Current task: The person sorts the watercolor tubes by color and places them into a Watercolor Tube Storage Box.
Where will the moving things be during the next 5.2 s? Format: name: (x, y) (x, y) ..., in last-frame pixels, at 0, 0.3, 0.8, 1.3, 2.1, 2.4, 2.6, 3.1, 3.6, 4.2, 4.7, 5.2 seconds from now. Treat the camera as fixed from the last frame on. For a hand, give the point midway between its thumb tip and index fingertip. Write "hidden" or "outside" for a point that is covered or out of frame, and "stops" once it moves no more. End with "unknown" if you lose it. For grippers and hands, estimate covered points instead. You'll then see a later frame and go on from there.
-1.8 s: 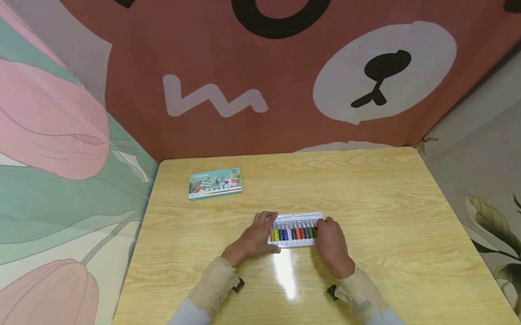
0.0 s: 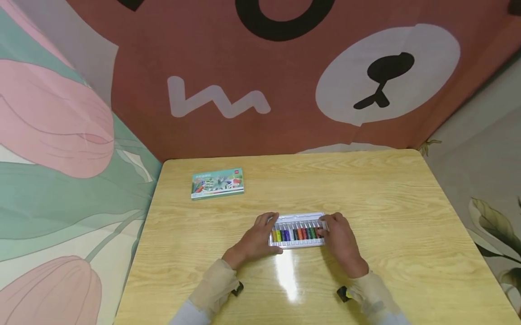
white tray of watercolor tubes: (298, 231) (298, 231) (297, 231) (296, 231) (297, 232) (296, 230) (294, 224) (289, 216) (285, 211) (279, 209) stops
teal illustrated watercolor box sleeve: (217, 183) (217, 183) (217, 183) (217, 183) (217, 189) (222, 197) (226, 199) (237, 204) (239, 203) (251, 205) (259, 206) (260, 206)
left hand: (283, 232) (284, 232) (276, 223) (216, 189) (212, 191) (217, 198) (221, 200) (229, 204) (233, 204) (245, 207) (252, 209) (244, 209)
right hand: (322, 227) (315, 232) (314, 231) (313, 231) (314, 232) (313, 231) (310, 227) (304, 219) (302, 215) (295, 212) (289, 209) (298, 206)

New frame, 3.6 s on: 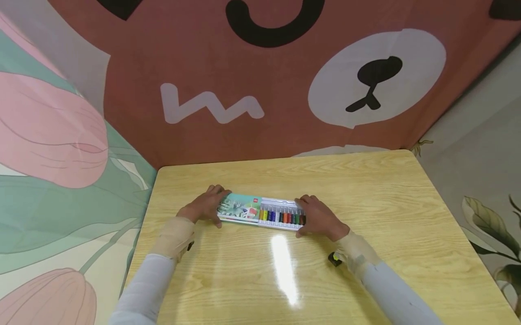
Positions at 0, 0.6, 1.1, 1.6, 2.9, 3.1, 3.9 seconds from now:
white tray of watercolor tubes: (281, 215) (275, 212) (271, 210) (273, 209) hidden hidden hidden
teal illustrated watercolor box sleeve: (235, 208) (247, 209) (255, 211) (256, 211) (261, 211) stops
left hand: (229, 209) (241, 212) (248, 213) (240, 213) (242, 221) stops
right hand: (299, 218) (291, 215) (285, 213) (294, 209) (286, 216) (286, 216) (287, 212)

